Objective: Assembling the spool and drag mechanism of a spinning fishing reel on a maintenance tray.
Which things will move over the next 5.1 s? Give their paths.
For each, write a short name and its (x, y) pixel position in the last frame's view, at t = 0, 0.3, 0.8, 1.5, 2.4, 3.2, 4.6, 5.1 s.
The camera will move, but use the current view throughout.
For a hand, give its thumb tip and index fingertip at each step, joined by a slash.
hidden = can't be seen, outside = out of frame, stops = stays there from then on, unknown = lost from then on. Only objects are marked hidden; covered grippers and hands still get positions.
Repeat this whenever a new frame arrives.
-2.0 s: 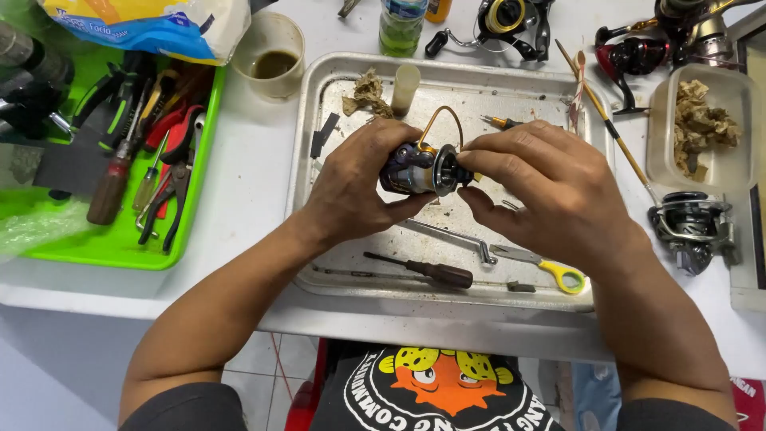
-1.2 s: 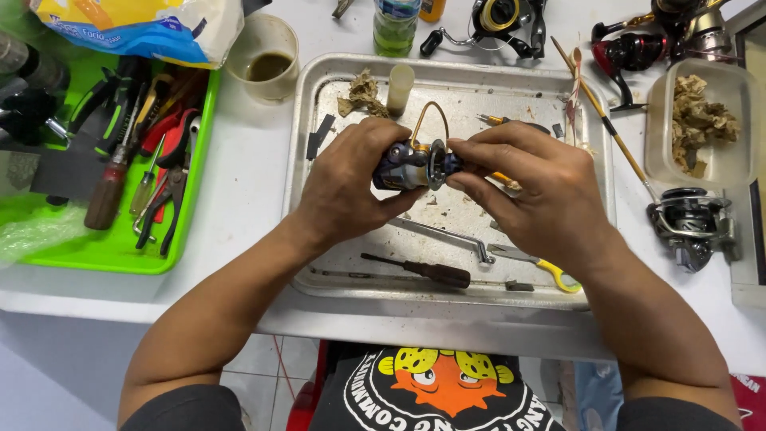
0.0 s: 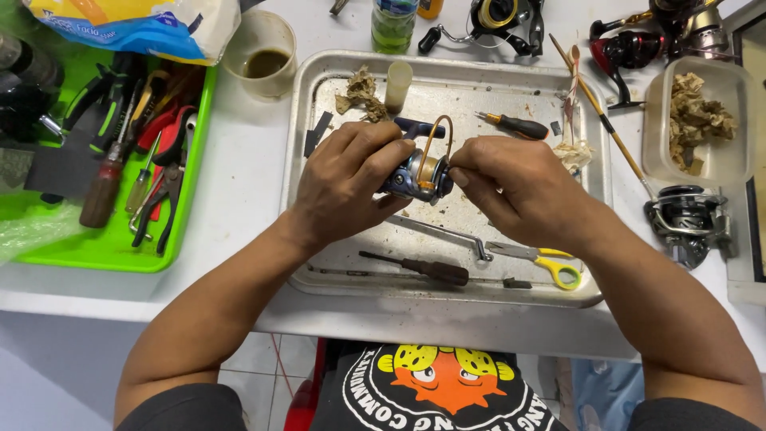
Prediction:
blue and silver spinning reel with gold bail: (410, 174) (413, 178) (412, 190) (418, 216) (423, 213) (419, 194) (423, 228) (425, 224)
blue and black drag knob: (445, 180) (446, 186) (443, 198) (454, 217) (462, 216) (453, 190) (460, 228) (463, 225)
left hand: (418, 171)/(417, 143) (423, 178)/(418, 148) (432, 218)/(420, 159) (429, 255)/(438, 181) (425, 230)/(436, 179) (426, 228)/(427, 157) (424, 266)/(436, 192) (429, 269)/(439, 190)
right hand: (455, 170)/(448, 174) (478, 184)/(474, 187) (506, 273)/(474, 269) (499, 190)/(470, 200) (465, 200)/(469, 244) (463, 200)/(458, 172) (465, 216)/(477, 256) (468, 207)/(477, 250)

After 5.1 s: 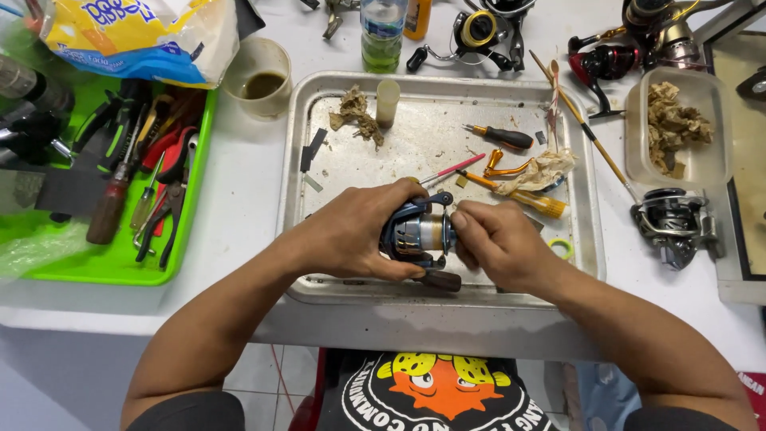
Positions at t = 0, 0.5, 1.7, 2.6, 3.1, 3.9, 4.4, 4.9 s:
blue and black drag knob: (451, 232) (447, 235) (441, 227) (447, 237) (447, 234) (452, 223) (450, 217) (452, 226)
left hand: (419, 275)/(427, 200) (416, 278)/(427, 203) (412, 273)/(424, 201) (418, 280)/(427, 213) (419, 277)/(426, 211) (428, 274)/(431, 196) (429, 266)/(429, 180) (430, 274)/(433, 189)
right hand: (454, 215)/(465, 256) (450, 227)/(465, 263) (449, 244)/(447, 214) (450, 226)/(466, 266) (452, 224)/(458, 263) (441, 242)/(444, 211) (450, 247)/(447, 186) (460, 228)/(451, 220)

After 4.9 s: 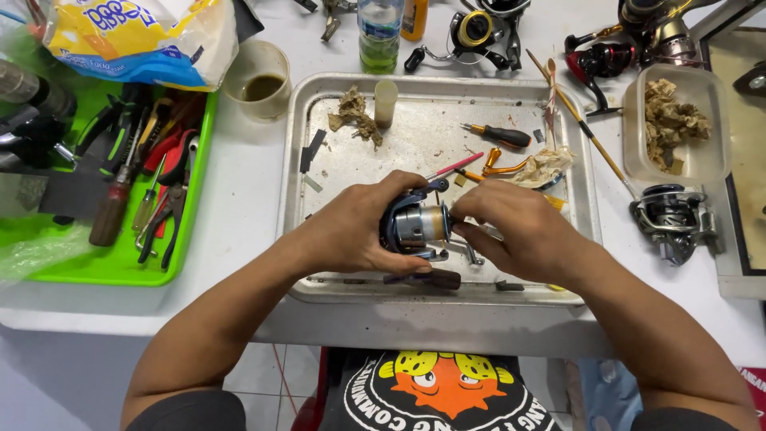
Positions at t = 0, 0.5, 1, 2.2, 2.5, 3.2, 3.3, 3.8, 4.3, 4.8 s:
left hand: (427, 271)/(429, 187) (432, 264)/(435, 185) (437, 264)/(439, 197) (432, 252)/(438, 193) (434, 267)/(435, 183) (431, 275)/(435, 183) (434, 273)/(434, 181) (432, 270)/(431, 180) (434, 266)/(438, 191) (436, 263)/(439, 194)
right hand: (457, 225)/(448, 218) (442, 225)/(449, 223) (444, 228)/(455, 244) (445, 230)/(451, 220) (445, 245)/(444, 201) (456, 246)/(453, 200) (466, 230)/(466, 213) (462, 234)/(454, 208) (445, 239)/(452, 214) (443, 249)/(447, 205)

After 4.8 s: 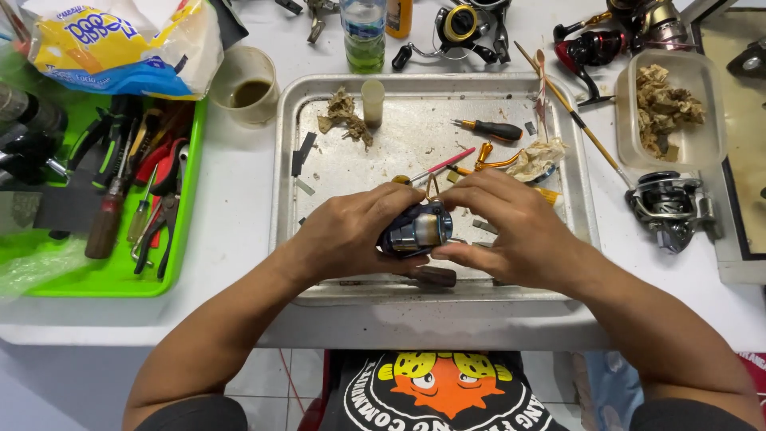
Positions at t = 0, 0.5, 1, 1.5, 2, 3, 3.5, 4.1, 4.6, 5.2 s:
blue and black drag knob: (446, 226) (444, 227) (444, 225) (440, 226) (434, 246) (441, 236) (442, 232) (445, 228) stops
left hand: (429, 262)/(427, 193) (427, 255)/(422, 196) (422, 242)/(420, 195) (425, 243)/(410, 201) (430, 259)/(419, 199) (427, 264)/(417, 206) (423, 276)/(421, 204) (422, 271)/(419, 197) stops
right hand: (435, 247)/(437, 204) (433, 238)/(429, 200) (434, 240)/(429, 195) (430, 246)/(432, 194) (409, 281)/(454, 220) (449, 239)/(444, 254) (451, 226)/(446, 249) (456, 228)/(453, 218) (449, 233)/(453, 219) (448, 221)/(440, 223)

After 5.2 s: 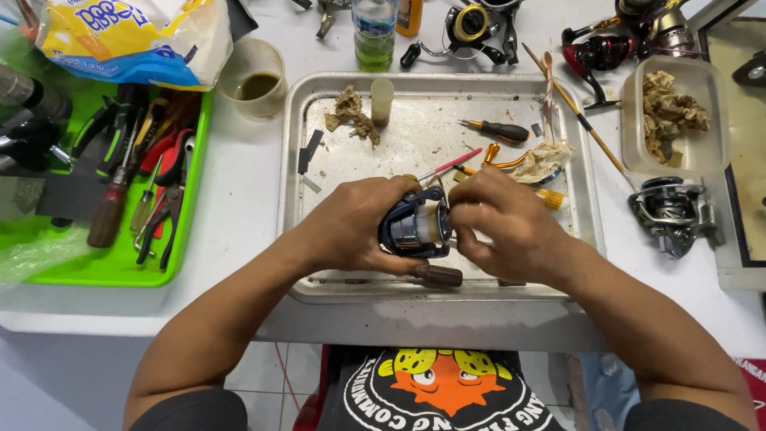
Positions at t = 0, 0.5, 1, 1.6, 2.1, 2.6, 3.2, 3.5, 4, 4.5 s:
right hand: (454, 219)/(447, 221) (456, 218)/(452, 231) (459, 213)/(462, 230) (460, 225)/(459, 212) (457, 225)/(457, 214) (454, 224)/(454, 212) (453, 227)/(449, 201) (464, 224)/(458, 201) (458, 228)/(457, 210) (458, 215)/(465, 209)

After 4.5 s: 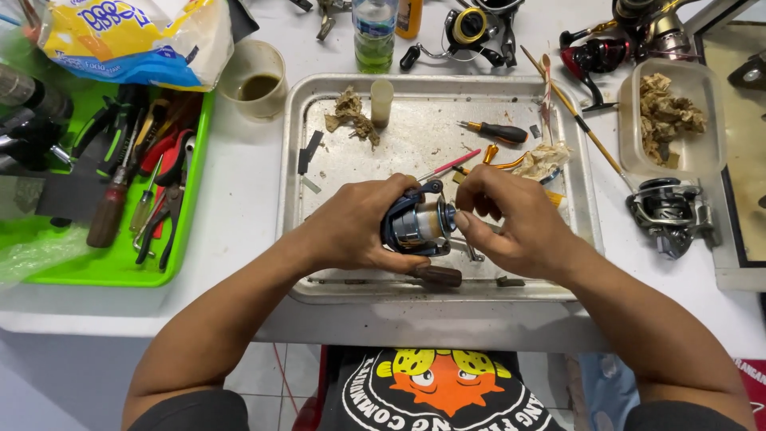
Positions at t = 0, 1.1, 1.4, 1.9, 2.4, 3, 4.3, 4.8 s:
blue and silver spinning reel with gold bail: (414, 223) (414, 222) (408, 235) (403, 243) (390, 204) (408, 229) (418, 230) (418, 231)
blue and black drag knob: (450, 217) (448, 215) (444, 234) (466, 239) (492, 203) (476, 227) (463, 225) (468, 225)
left hand: (427, 268)/(423, 193) (415, 248)/(414, 191) (415, 282)/(420, 223) (402, 281)/(432, 232) (391, 262)/(406, 177) (415, 278)/(428, 199) (432, 270)/(426, 199) (432, 268)/(428, 200)
right hand: (458, 215)/(465, 209) (452, 231)/(451, 210) (448, 238)/(440, 228) (465, 247)/(468, 227) (512, 224)/(483, 188) (488, 248)/(474, 208) (460, 242)/(470, 223) (469, 242)/(473, 218)

